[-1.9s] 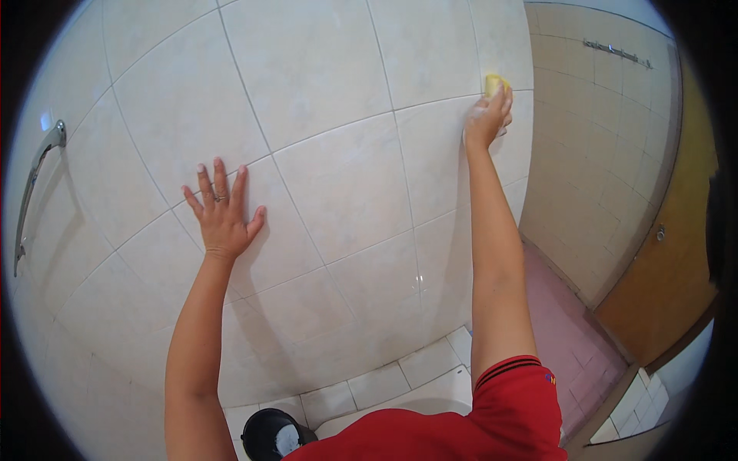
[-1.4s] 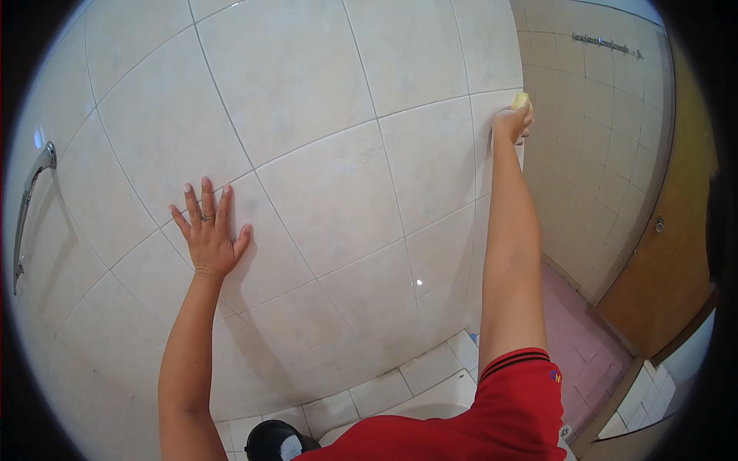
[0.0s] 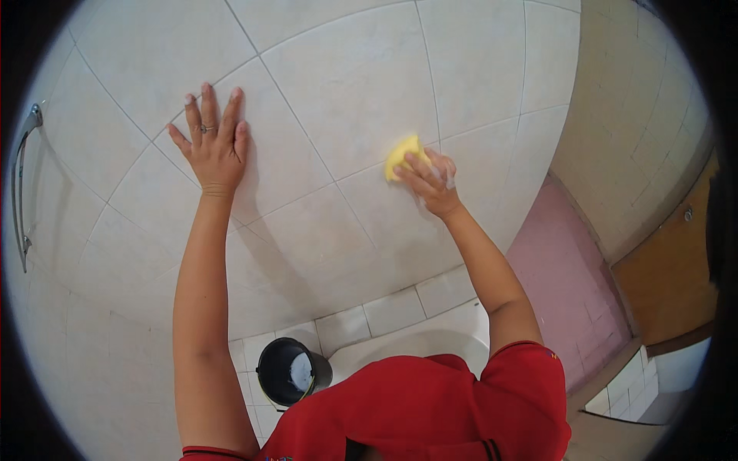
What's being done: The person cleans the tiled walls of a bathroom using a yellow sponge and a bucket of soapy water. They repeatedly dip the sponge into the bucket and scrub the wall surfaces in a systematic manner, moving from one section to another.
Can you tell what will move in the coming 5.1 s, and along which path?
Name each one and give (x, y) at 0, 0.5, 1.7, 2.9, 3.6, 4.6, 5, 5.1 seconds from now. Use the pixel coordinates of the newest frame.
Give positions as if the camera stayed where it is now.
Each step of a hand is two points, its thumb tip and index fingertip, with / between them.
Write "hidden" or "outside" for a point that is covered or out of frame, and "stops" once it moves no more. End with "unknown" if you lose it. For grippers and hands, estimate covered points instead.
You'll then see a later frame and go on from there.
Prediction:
yellow sponge: (405, 158) (439, 125) (493, 225) (388, 228) (395, 220) (283, 277) (211, 250) (233, 282)
left hand: (241, 119)/(238, 89) (263, 140)/(263, 109) (302, 152)/(297, 122) (305, 150)/(304, 123) (271, 340)/(250, 320) (310, 397)/(289, 391) (329, 399)/(323, 393) (329, 397)/(325, 392)
right hand: (428, 166)/(420, 149) (448, 156)/(449, 129) (498, 208)/(504, 208) (396, 240)/(388, 227) (399, 236)/(386, 223) (303, 282)/(284, 282) (237, 263)/(217, 263) (253, 283)/(239, 284)

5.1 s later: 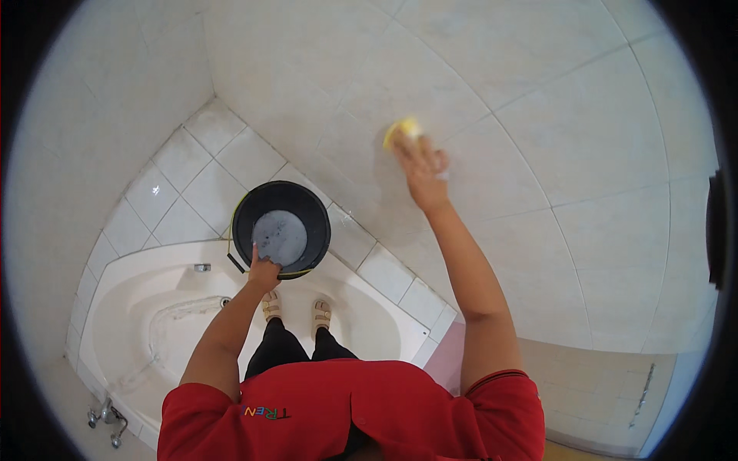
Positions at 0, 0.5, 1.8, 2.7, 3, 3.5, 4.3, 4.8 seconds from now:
yellow sponge: (402, 134) (367, 136) (269, 116) (349, 201) (346, 148) (389, 180) (280, 248) (326, 184)
black bucket with yellow handle: (281, 229) (265, 228) (241, 217) (238, 216) (239, 214) (238, 214) (276, 225) (276, 225)
left hand: (277, 282)/(276, 273) (271, 283)/(265, 276) (249, 273)/(242, 264) (247, 269)/(241, 259) (246, 267)/(240, 258) (245, 265)/(239, 259) (271, 281)/(266, 271) (268, 279)/(265, 269)
right hand: (418, 165)/(406, 145) (379, 160)/(366, 146) (283, 133)/(270, 118) (351, 205)/(343, 197) (358, 171)/(344, 158) (398, 199)/(385, 187) (282, 255)/(282, 242) (339, 183)/(332, 180)

